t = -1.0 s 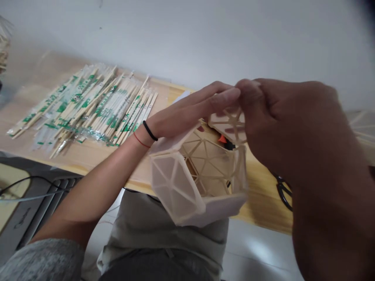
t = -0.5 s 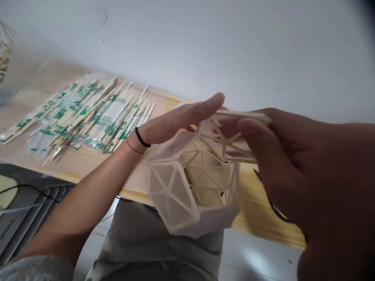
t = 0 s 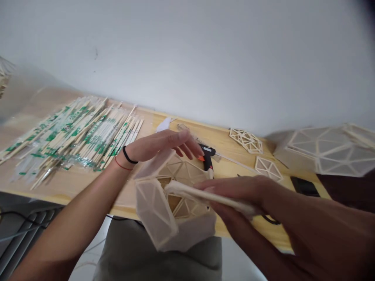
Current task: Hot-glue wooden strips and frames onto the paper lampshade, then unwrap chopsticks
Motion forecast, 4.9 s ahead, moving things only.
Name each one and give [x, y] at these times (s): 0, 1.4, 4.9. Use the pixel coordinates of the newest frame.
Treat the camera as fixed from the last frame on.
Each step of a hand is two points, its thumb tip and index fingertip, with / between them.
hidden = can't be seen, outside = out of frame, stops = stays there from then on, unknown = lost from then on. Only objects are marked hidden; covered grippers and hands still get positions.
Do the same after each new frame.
open paper and wood polyhedral lampshade: [176, 199] [176, 208] [188, 200]
paper-covered pentagonal wooden frame: [208, 199] [200, 186] [195, 174]
left hand: [193, 129]/[202, 159] [191, 123]/[202, 166] [188, 151]/[190, 154]
right hand: [216, 206]/[191, 201] [194, 157]/[188, 169] [188, 155]/[182, 157]

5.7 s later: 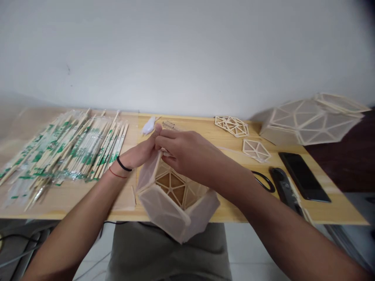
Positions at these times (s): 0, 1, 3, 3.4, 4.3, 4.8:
open paper and wood polyhedral lampshade: [177, 195] [177, 196] [180, 196] [180, 197] [190, 164] [180, 125]
paper-covered pentagonal wooden frame: hidden [180, 157] [181, 161] [184, 159] [135, 110] [139, 106]
left hand: [157, 122]/[170, 142] [178, 154]/[188, 136] [185, 145]/[194, 160] unknown
right hand: [163, 151]/[156, 152] [178, 156]/[165, 153] [196, 165]/[185, 153] [196, 161]/[186, 152] [226, 169]/[229, 176] [166, 155]/[166, 154]

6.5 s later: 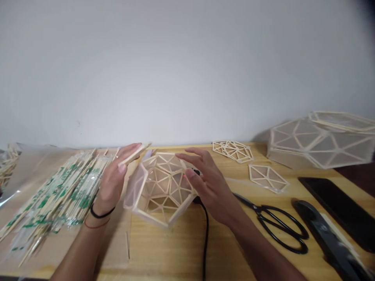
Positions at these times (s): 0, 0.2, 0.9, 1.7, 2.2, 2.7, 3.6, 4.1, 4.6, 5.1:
open paper and wood polyhedral lampshade: [162, 187] [164, 187] [169, 185] [163, 186] [163, 190] [159, 192] [162, 196] [161, 194] [164, 191] [165, 190]
paper-covered pentagonal wooden frame: [135, 154] [141, 173] [166, 193] [161, 194] [163, 197] [164, 199] [166, 194] stops
left hand: [127, 161]/[140, 148] [135, 200]/[149, 170] [154, 217]/[185, 187] [159, 224]/[169, 195] unknown
right hand: [185, 167]/[176, 157] [186, 174]/[175, 156] [183, 176]/[174, 154] [183, 177]/[176, 162] [183, 181]/[175, 162] [181, 183]/[171, 163] [197, 176]/[176, 163] [183, 177]/[174, 164] [185, 175]/[176, 162] [178, 189]/[176, 160]

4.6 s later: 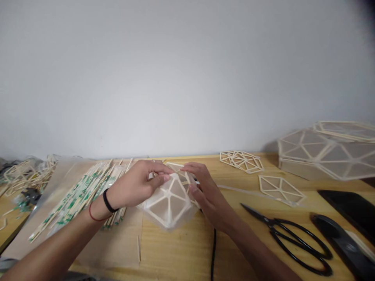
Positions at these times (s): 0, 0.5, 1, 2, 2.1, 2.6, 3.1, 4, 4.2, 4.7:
paper-covered pentagonal wooden frame: [169, 198] [169, 197] [168, 198] [167, 197] [167, 199] [167, 198] [163, 207] [168, 210] stops
left hand: [171, 174]/[180, 179] [171, 175]/[182, 175] [166, 185]/[176, 175] [154, 191]/[159, 179] [153, 190]/[162, 180] [150, 187]/[161, 178] [149, 191]/[164, 182] [159, 199]/[172, 186] [160, 201]/[171, 187] [157, 205]/[165, 193]
right hand: [188, 182]/[180, 171] [182, 194]/[180, 169] [179, 195]/[178, 168] [178, 199]/[174, 174] [178, 198]/[173, 175] [170, 225]/[172, 173] [170, 236]/[170, 180] [176, 236]/[168, 184] [177, 238]/[168, 186] [180, 242]/[171, 188]

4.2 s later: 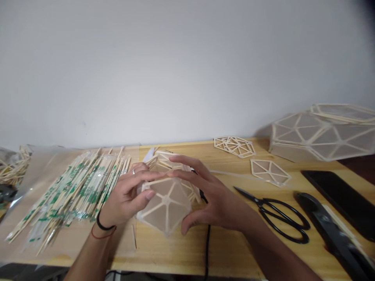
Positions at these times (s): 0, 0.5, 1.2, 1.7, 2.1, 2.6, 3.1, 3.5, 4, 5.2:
open paper and wood polyhedral lampshade: [169, 186] [167, 188] [161, 182] [163, 179] [166, 177] [163, 178] [162, 176] [163, 176] [166, 168] [171, 167]
paper-covered pentagonal wooden frame: [167, 202] [168, 203] [167, 190] [165, 186] [162, 182] [162, 186] [160, 183] [165, 199] [166, 187] [163, 197]
left hand: [156, 193]/[168, 176] [153, 198]/[161, 184] [150, 184]/[156, 167] [148, 185]/[155, 163] [143, 179]/[151, 157] [144, 179]/[151, 157] [134, 179]/[138, 151] [147, 204]/[137, 149] [149, 184]/[141, 145] [151, 178]/[151, 151]
right hand: [175, 229]/[165, 176] [179, 233]/[168, 178] [175, 213]/[172, 163] [172, 215]/[171, 158] [172, 218]/[171, 152] [172, 210]/[176, 146] [170, 197]/[178, 147] [174, 208]/[184, 144] [173, 188]/[180, 147] [171, 187]/[171, 181]

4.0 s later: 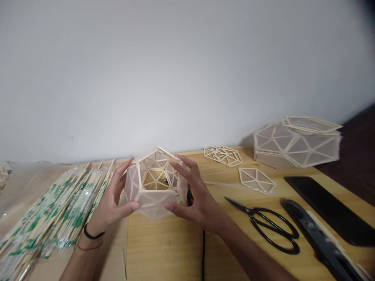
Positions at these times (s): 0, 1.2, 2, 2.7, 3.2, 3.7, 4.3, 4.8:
open paper and wood polyhedral lampshade: [156, 183] [162, 181] [160, 183] [150, 183] [145, 233] [147, 236] [147, 233] [145, 239]
paper-covered pentagonal wooden frame: [156, 205] [154, 215] [141, 219] [216, 150] [212, 154] stops
paper-covered pentagonal wooden frame: [257, 180] [257, 180] [257, 180] [253, 178] [251, 177] [243, 167] [248, 219] outside
left hand: [139, 202]/[131, 160] [142, 195]/[142, 166] [140, 184]/[139, 166] [125, 173]/[128, 162] [118, 220]/[120, 192] [116, 234]/[122, 205] [125, 256]/[120, 215] [103, 274]/[112, 241]
right hand: [164, 205]/[168, 163] [162, 204]/[162, 198] [154, 224]/[143, 210] [219, 148]/[220, 145] [240, 169]/[241, 162] [242, 164]/[241, 162] [295, 268]/[260, 251] outside

